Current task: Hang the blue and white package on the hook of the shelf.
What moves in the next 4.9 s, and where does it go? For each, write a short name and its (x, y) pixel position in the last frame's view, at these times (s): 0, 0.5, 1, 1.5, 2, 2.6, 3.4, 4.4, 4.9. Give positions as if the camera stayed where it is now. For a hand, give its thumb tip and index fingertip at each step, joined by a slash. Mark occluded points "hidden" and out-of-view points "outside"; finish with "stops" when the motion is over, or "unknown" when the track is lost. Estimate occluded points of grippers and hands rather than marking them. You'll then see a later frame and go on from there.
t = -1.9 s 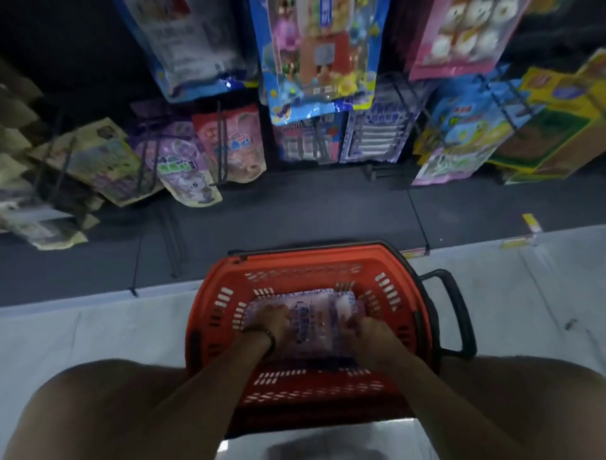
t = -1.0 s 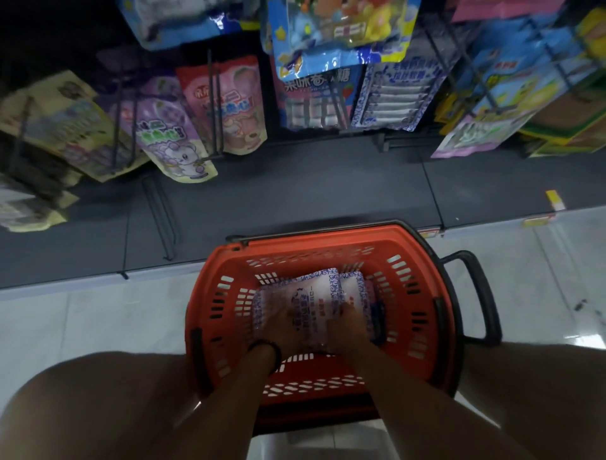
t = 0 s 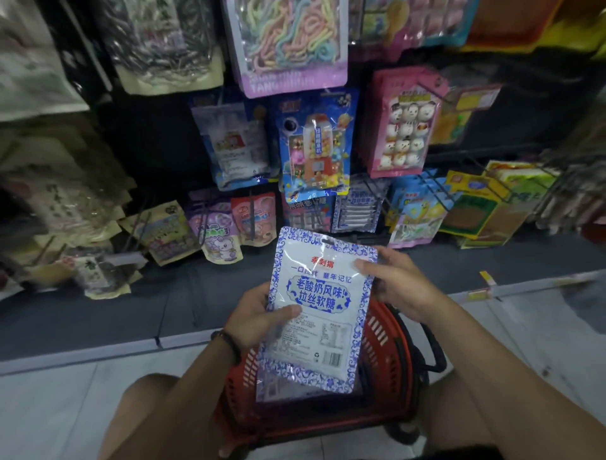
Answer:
blue and white candy package: (319, 308) (329, 268) (349, 271) (372, 245) (377, 250) (374, 234) (366, 216) stops
blue and white candy package: (289, 389) (289, 389) (289, 389) (289, 389) (289, 389) (289, 389) (289, 389) (292, 355) (309, 314)
left hand: (295, 311)/(295, 295) (361, 317)/(345, 273) (335, 267)/(332, 248) (358, 238)/(348, 249) (370, 228)/(366, 243) (366, 208)/(352, 222) (344, 254)/(346, 266) (284, 327)/(273, 338) (295, 317)/(291, 300)
right hand: (355, 265)/(354, 256) (338, 280)/(332, 270) (380, 239)/(385, 246) (403, 235)/(409, 240) (408, 215)/(415, 226) (379, 233)/(394, 227) (352, 267)/(352, 271) (314, 357)/(315, 364) (328, 281)/(327, 278)

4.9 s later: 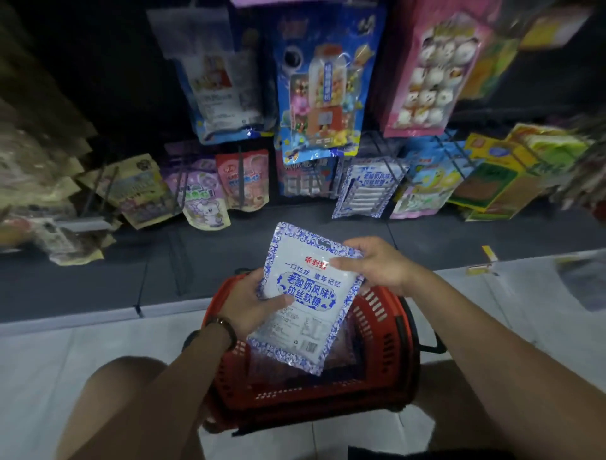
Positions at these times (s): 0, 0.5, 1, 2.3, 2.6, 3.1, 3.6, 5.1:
blue and white candy package: (306, 297) (316, 267) (316, 238) (377, 224) (380, 225) (381, 220) (378, 202) (381, 190)
blue and white candy package: (336, 353) (336, 353) (336, 353) (336, 353) (336, 353) (336, 353) (336, 353) (300, 339)
left hand: (290, 301)/(286, 280) (303, 273)/(262, 253) (303, 244)/(314, 235) (378, 206)/(375, 211) (382, 192)/(374, 213) (381, 188)/(373, 209) (374, 170)/(359, 189) (294, 300)/(286, 307)
right hand: (331, 262)/(329, 257) (347, 281)/(343, 268) (338, 271)/(329, 244) (427, 194)/(423, 211) (424, 193)/(422, 209) (409, 198)/(415, 196) (382, 214)/(390, 204) (331, 343)/(336, 343)

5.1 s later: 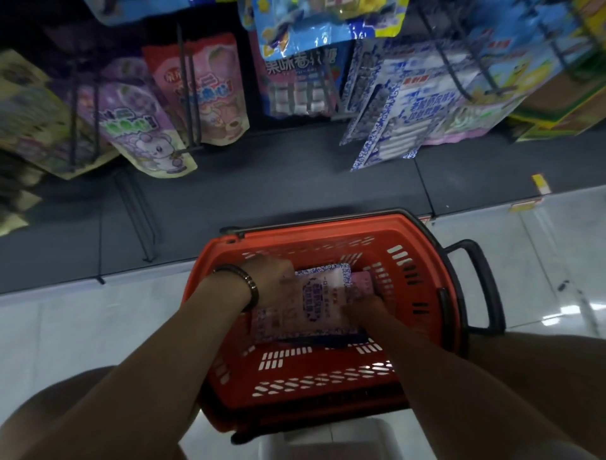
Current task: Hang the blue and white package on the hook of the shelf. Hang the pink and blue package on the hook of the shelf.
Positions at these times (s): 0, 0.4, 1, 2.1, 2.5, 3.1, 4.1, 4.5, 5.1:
blue and white candy package: (305, 304) (313, 304) (342, 321) (339, 253) (384, 216) (434, 150) (430, 150) (424, 137) (418, 125)
left hand: (296, 281)/(286, 287) (276, 309)/(268, 291) (306, 347)/(302, 302) (311, 252)/(273, 205) (410, 198)/(355, 178) (411, 155)/(421, 144) (439, 102)/(436, 104) (446, 82)/(410, 101) (398, 167)/(388, 169)
right hand: (343, 311)/(349, 308) (347, 297)/(341, 292) (426, 260)/(417, 253) (460, 236)/(508, 143) (478, 174)/(523, 125) (517, 133)/(507, 144) (459, 132)/(495, 112) (456, 139)/(482, 111) (408, 195)/(413, 210)

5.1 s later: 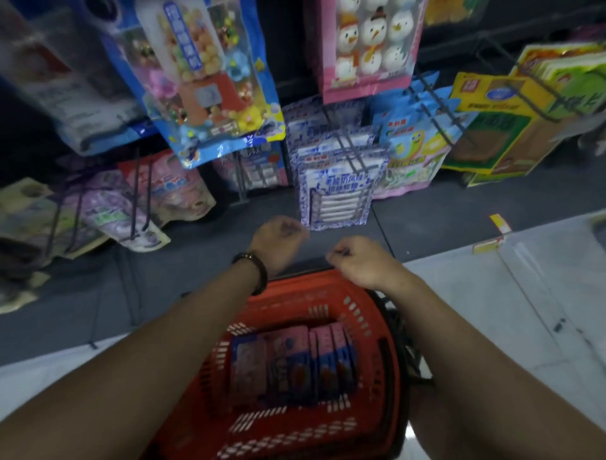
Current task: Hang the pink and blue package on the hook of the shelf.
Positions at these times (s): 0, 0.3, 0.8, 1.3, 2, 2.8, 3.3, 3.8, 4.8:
pink and blue candy package: (272, 365) (272, 365) (274, 370) (271, 364) (256, 333) (211, 299) (236, 293) (257, 250) (259, 224)
left hand: (310, 232)/(302, 235) (238, 347)/(240, 347) (238, 345)/(235, 343) (231, 342)/(223, 347) (190, 380)/(196, 343) (176, 405)/(167, 344) (153, 334)/(148, 304) (198, 260)/(203, 258) (219, 216)/(228, 223)
right hand: (326, 255)/(334, 267) (298, 335)/(303, 346) (288, 374)/(299, 372) (279, 370)/(277, 369) (250, 316)/(248, 309) (154, 443)/(132, 380) (250, 267)/(270, 270) (281, 236)/(294, 257) (282, 195)/(288, 212)

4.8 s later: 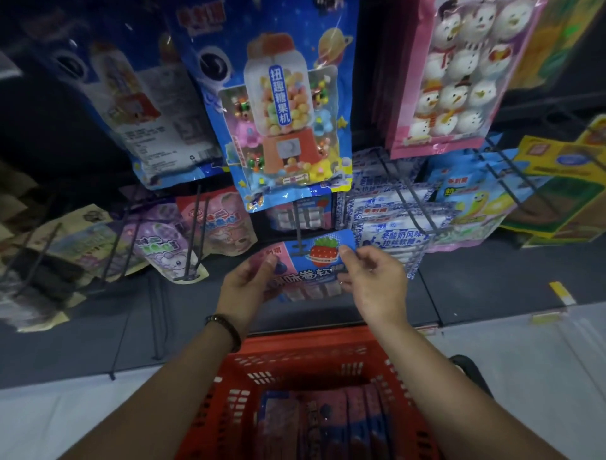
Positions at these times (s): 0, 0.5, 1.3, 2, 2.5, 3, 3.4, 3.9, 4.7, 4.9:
pink and blue candy package: (305, 268) (302, 250) (301, 227) stops
pink and blue candy package: (305, 427) (305, 427) (305, 427) (304, 430) (296, 429) (296, 404) (297, 407) (299, 363) (304, 379) (307, 339)
left hand: (271, 260)/(281, 268) (275, 235)/(280, 240) (276, 311)/(267, 307) (270, 402)/(268, 392) (264, 412)/(259, 402) (259, 423)/(261, 408) (253, 444)/(256, 426) outside/(303, 408) (252, 356)/(271, 357) (261, 330)/(265, 331)
right hand: (342, 246)/(344, 264) (328, 265)/(334, 264) (324, 363)/(328, 369) (325, 430)/(338, 419) (314, 436)/(310, 429) (307, 388)/(311, 389) (328, 443)/(321, 429) (299, 459)/(290, 421) (355, 344)/(349, 329) (358, 304)/(348, 312)

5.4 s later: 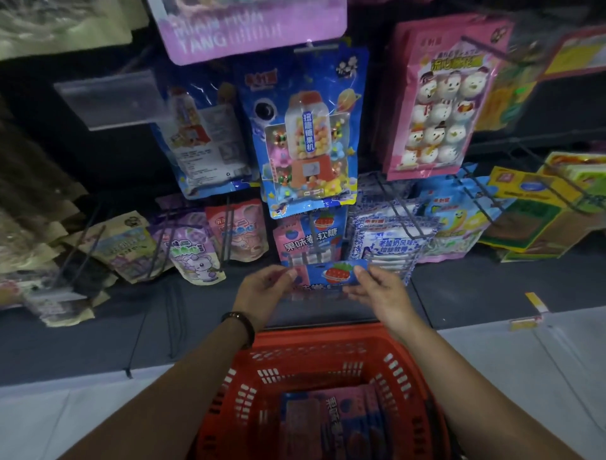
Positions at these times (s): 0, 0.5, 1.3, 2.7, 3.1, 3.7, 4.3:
pink and blue candy package: (324, 279) (321, 266) (313, 246) stops
pink and blue candy package: (325, 424) (325, 424) (325, 424) (322, 415) (316, 367) (310, 348) (312, 329)
left hand: (293, 273)/(297, 276) (290, 252)/(296, 257) (292, 230)/(284, 246) (286, 377)/(284, 373) (282, 368)/(285, 357) (265, 348)/(273, 346) (317, 339)/(313, 334)
right hand: (354, 270)/(349, 276) (352, 251)/(348, 251) (333, 297)/(330, 301) (340, 413)/(336, 409) (322, 357)/(320, 360) (331, 358)/(326, 351) (317, 371)/(309, 348)

